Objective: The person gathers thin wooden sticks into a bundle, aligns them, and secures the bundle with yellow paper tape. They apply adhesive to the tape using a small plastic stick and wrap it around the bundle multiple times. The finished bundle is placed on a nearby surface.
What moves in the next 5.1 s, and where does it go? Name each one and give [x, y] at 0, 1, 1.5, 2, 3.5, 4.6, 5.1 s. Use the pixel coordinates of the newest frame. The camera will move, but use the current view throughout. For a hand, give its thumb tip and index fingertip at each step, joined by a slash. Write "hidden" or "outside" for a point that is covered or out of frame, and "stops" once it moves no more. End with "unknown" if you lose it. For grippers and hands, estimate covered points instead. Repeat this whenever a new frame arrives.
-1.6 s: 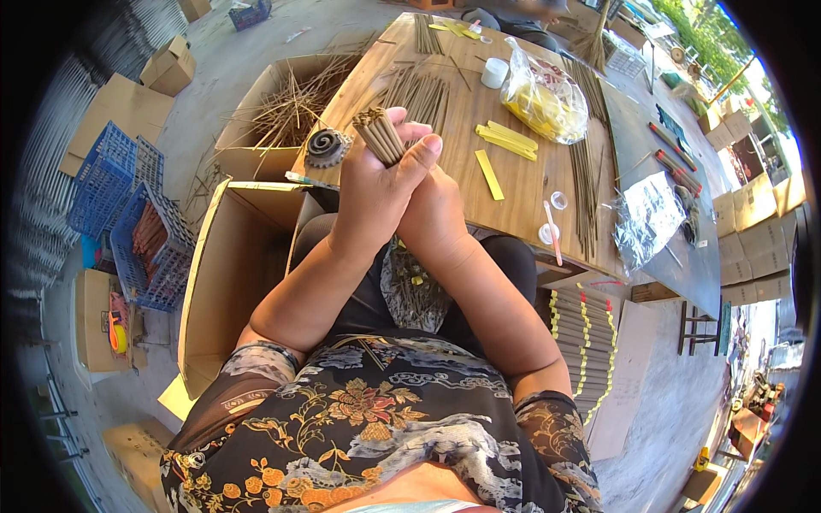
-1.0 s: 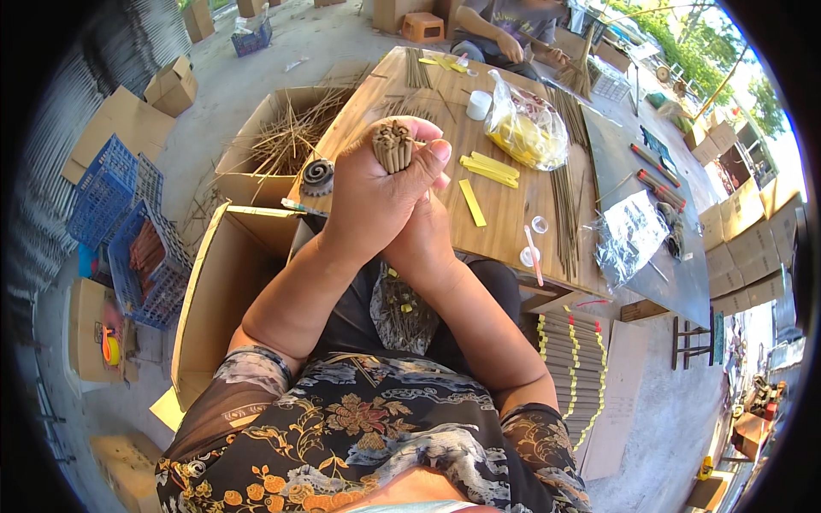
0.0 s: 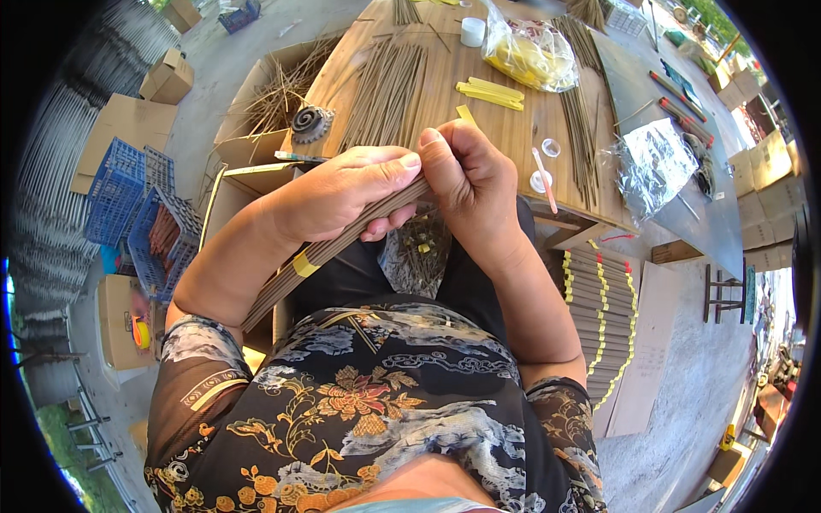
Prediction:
bundle of thin wooden sticks: [344, 237] [318, 248] [312, 233] [307, 236] [298, 254] [323, 243] [333, 236]
yellow paper strip: hidden hidden hidden [480, 112] [368, 196] [368, 189] [375, 196]
yellow paper strip: hidden hidden hidden [481, 113] [466, 119] stops
left hand: [417, 164]/[425, 189] [365, 186]/[372, 218] [353, 175]/[361, 202] [347, 169]/[359, 195] [343, 176]/[368, 187] [354, 193]/[378, 181] [355, 189]/[383, 192]
right hand: [421, 143]/[429, 152] [400, 177]/[398, 160] [485, 139]/[493, 143] [484, 130]/[491, 136] [369, 193]/[366, 217] [368, 199]/[377, 220] [374, 204]/[378, 219]

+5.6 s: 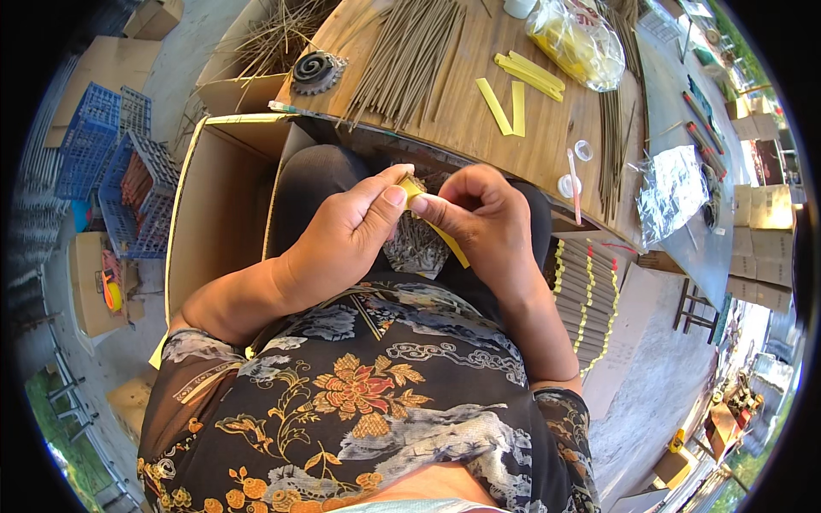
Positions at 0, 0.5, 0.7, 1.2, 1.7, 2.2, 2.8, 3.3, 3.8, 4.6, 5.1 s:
bundle of thin wooden sticks: [359, 237] [362, 241] [366, 245] [383, 261] [396, 267] [403, 274] [391, 269] [387, 271] [381, 231] [416, 269] [448, 282]
yellow paper strip: [417, 199] [416, 191] [406, 182] [433, 216] [421, 205] [438, 218] [447, 251] [445, 268] [443, 203] [459, 237] [491, 252]
left hand: [398, 191]/[412, 173] [404, 198]/[410, 171] [407, 203]/[413, 165] [422, 215]/[439, 179] [437, 236]/[427, 178] [437, 238]/[440, 191] [434, 219]/[464, 210] [442, 218]/[447, 243] [430, 184]/[428, 156] [443, 215]/[472, 211] [483, 234]/[514, 225]
right hand: [423, 206]/[444, 202] [424, 211]/[441, 208] [422, 213]/[420, 218] [436, 235]/[420, 212] [441, 244]/[429, 228] [447, 249]/[436, 232] [451, 259]/[439, 236] [456, 266]/[446, 248] [424, 244]/[452, 195] [457, 263]/[485, 248] [481, 276]/[523, 210]

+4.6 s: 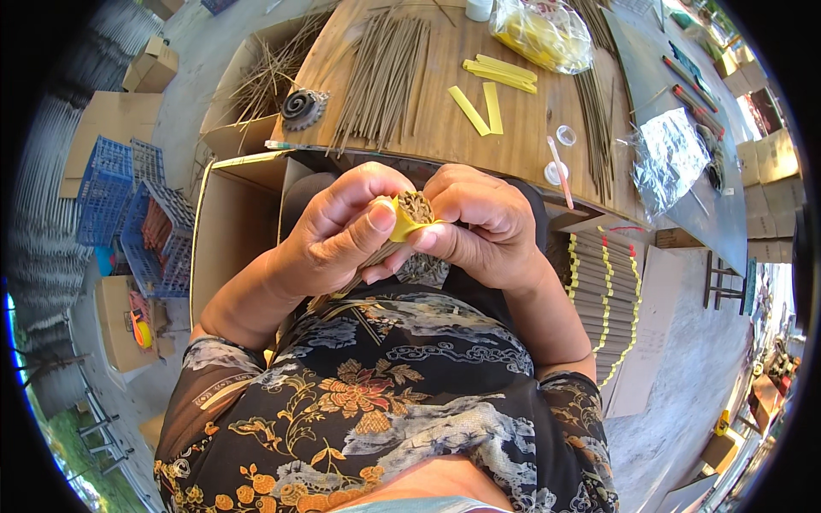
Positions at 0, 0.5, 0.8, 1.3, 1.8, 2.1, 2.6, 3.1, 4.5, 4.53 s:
bundle of thin wooden sticks: [369, 259] [393, 264] [439, 252] [452, 242] [441, 230] [434, 232] [435, 223] [438, 177] [429, 166] [429, 165]
yellow paper strip: [405, 226] [431, 232] [459, 235] [489, 211] [479, 192] [474, 195] [480, 176] [459, 105] stops
left hand: [377, 206]/[413, 201] [412, 215]/[455, 205] [459, 247]/[487, 219] [469, 174]/[497, 204] [461, 160]/[498, 181] [462, 177]/[490, 183] [481, 162]/[497, 166] [454, 94]/[470, 110] [446, 95]/[462, 101] [446, 95]/[461, 101]
right hand: [408, 250]/[439, 234] [428, 257]/[456, 189] [443, 263]/[484, 179] [498, 230]/[502, 161] [477, 195]/[499, 155] [466, 203]/[489, 151] [465, 188]/[500, 148] [575, 176]/[590, 182] [580, 177]/[580, 185] [579, 178]/[579, 185]

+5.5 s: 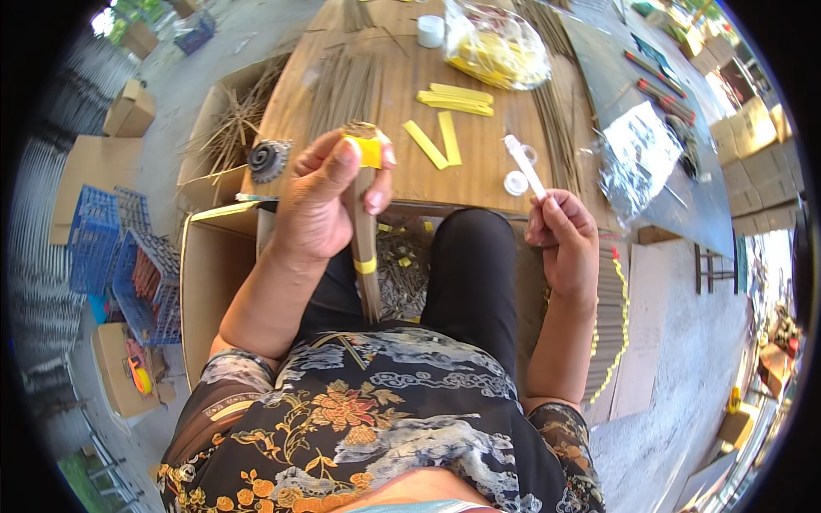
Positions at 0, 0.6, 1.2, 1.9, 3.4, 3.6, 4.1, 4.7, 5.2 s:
bundle of thin wooden sticks: [364, 228] [348, 236] [343, 235] [347, 234] [353, 229] [357, 231] [357, 230] [338, 240] [345, 229]
yellow paper strip: [367, 151] [346, 159] [338, 156] [336, 159] [340, 149] [341, 151] [341, 150] [302, 168] [309, 167]
small plastic glue stick: [525, 167] [383, 182] [385, 178] [388, 172] [484, 153] [533, 171] [513, 171] [515, 186] [515, 186]
left hand: [341, 148]/[378, 140] [314, 153]/[365, 148] [304, 153]/[355, 148] [305, 152]/[361, 151] [303, 146]/[362, 146] [311, 147]/[361, 146] [319, 147]/[360, 148] [318, 175]/[340, 179] [341, 160]/[346, 163]
right hand: [549, 200]/[534, 200] [441, 202]/[420, 213] unknown

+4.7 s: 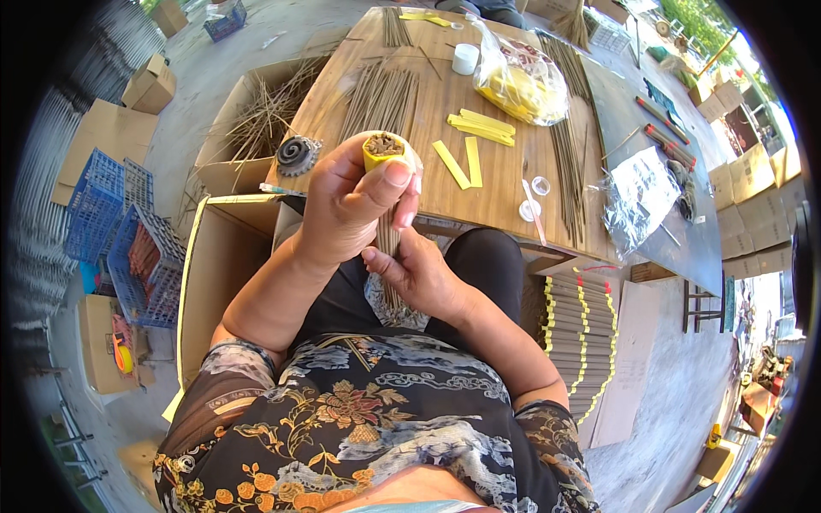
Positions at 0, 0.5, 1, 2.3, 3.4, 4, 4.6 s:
bundle of thin wooden sticks: [387, 233] [388, 227] [379, 219] [373, 208] stops
yellow paper strip: [382, 159] [375, 162] [347, 155] hidden hidden hidden hidden
left hand: [402, 167]/[411, 176] [407, 161]/[408, 165] [394, 143]/[389, 137] [339, 94]/[336, 89] [338, 99]/[340, 89] [340, 102]/[337, 89] [340, 101]/[331, 86]
right hand: [367, 262]/[371, 235] [372, 245]/[384, 226] [367, 242]/[385, 206] [365, 229]/[386, 228] [358, 222]/[378, 216] [364, 215]/[385, 211] [365, 218]/[386, 214]

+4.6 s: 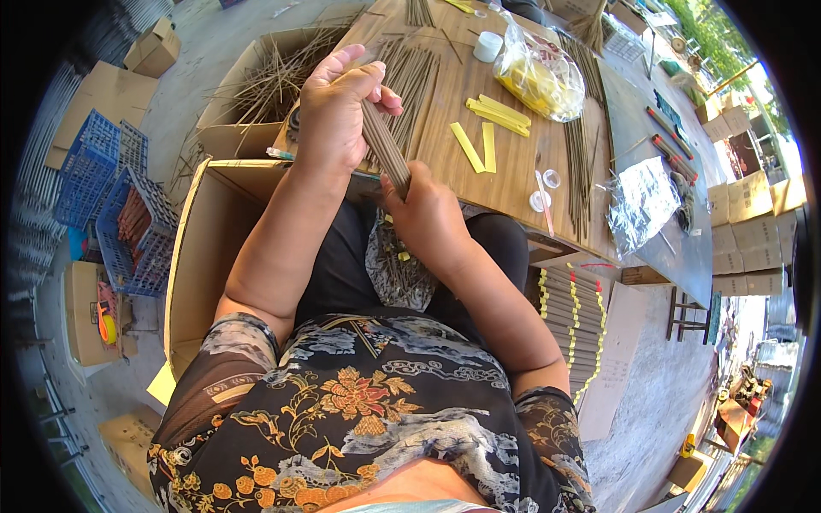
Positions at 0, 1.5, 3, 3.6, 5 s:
bundle of thin wooden sticks: [402, 177] [392, 187] [361, 153] [402, 181] [412, 170]
yellow paper strip: hidden hidden hidden [434, 304] [441, 267]
left hand: [380, 66]/[366, 51] [315, 46]/[336, 80] [314, 57]/[318, 66] [386, 55]/[388, 72] [404, 81]/[406, 90]
right hand: [385, 189]/[406, 187] [370, 208]/[384, 203] [395, 184]/[406, 170] [381, 184]/[397, 198] [388, 167]/[401, 178]

